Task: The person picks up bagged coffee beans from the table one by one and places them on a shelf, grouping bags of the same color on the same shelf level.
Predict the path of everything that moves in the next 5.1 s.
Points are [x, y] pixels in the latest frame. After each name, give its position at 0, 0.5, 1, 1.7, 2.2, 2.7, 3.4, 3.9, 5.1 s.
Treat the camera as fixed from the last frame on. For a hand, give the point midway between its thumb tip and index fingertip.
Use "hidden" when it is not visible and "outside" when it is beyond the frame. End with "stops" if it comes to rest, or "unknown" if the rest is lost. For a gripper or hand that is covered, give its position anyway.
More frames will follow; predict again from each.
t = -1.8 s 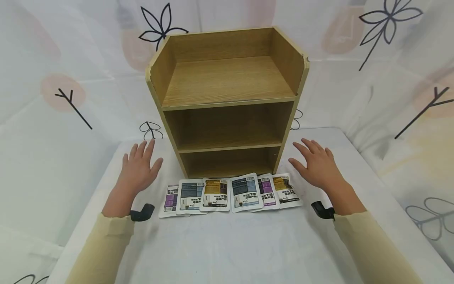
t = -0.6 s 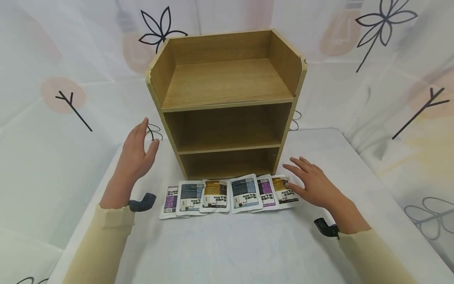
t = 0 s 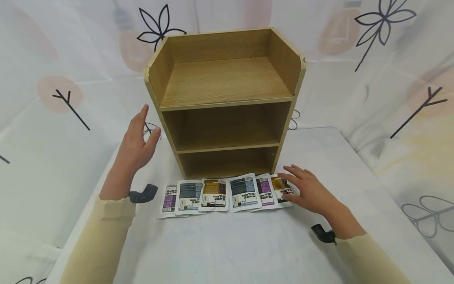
yellow and white coffee bag: [282, 190] [282, 190] [283, 190] [282, 191] [282, 191] [282, 189] [283, 180] [281, 167] [269, 131]
left hand: [159, 116] [157, 107] [157, 96] [159, 78] [162, 73] [163, 75] [164, 76] stops
right hand: [287, 187] [285, 194] [284, 200] [283, 200] [285, 202] [291, 197] [300, 179] [300, 165] [298, 129]

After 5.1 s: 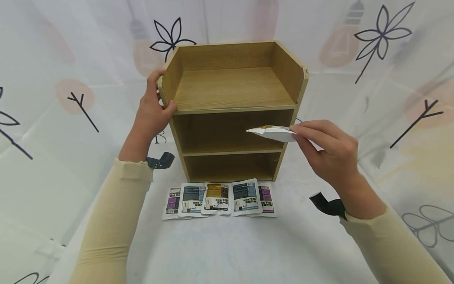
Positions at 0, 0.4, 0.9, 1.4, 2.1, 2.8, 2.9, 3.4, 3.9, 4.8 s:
yellow and white coffee bag: [273, 133] [273, 117] [270, 100] [264, 99] [260, 92] [256, 87] [255, 87] [254, 84] [254, 84] [258, 84]
right hand: [301, 132] [301, 116] [295, 98] [279, 101] [264, 101] [261, 94] [261, 94] [260, 92] [260, 93] [243, 130]

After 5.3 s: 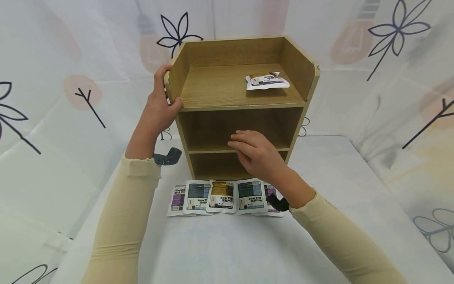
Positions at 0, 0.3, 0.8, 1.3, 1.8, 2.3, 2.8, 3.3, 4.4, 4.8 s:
yellow and white coffee bag: [221, 196] [221, 196] [221, 196] [221, 196] [221, 196] [220, 196] [220, 196] [222, 194] [218, 189] [221, 187]
right hand: [239, 149] [235, 158] [229, 170] [223, 184] [222, 196] [221, 206] [221, 208] [219, 207] [225, 195] [228, 191]

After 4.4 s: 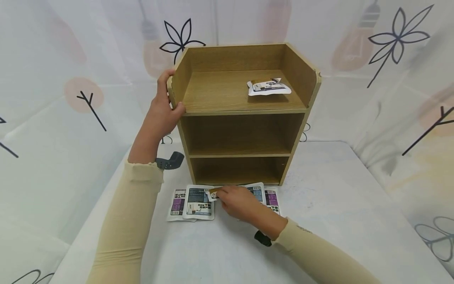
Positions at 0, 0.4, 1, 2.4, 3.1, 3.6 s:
yellow and white coffee bag: [219, 194] [222, 192] [220, 181] [214, 140] [213, 121] [215, 108]
right hand: [225, 200] [229, 195] [231, 182] [236, 145] [237, 126] [234, 114]

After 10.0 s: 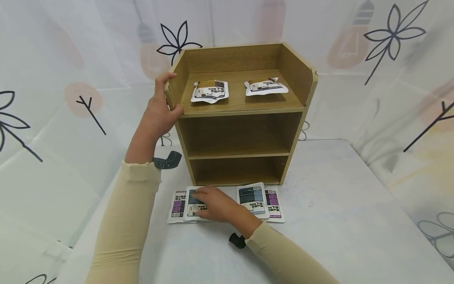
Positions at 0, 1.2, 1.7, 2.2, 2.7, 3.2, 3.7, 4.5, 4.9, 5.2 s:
blue and white coffee bag: [199, 204] [199, 203] [200, 202] [198, 201] [201, 196] [206, 182] [207, 166] [210, 150] [213, 150] [214, 149]
right hand: [200, 206] [203, 213] [205, 209] [209, 202] [211, 195] [216, 179] [222, 162] [224, 149] [220, 155] [217, 157]

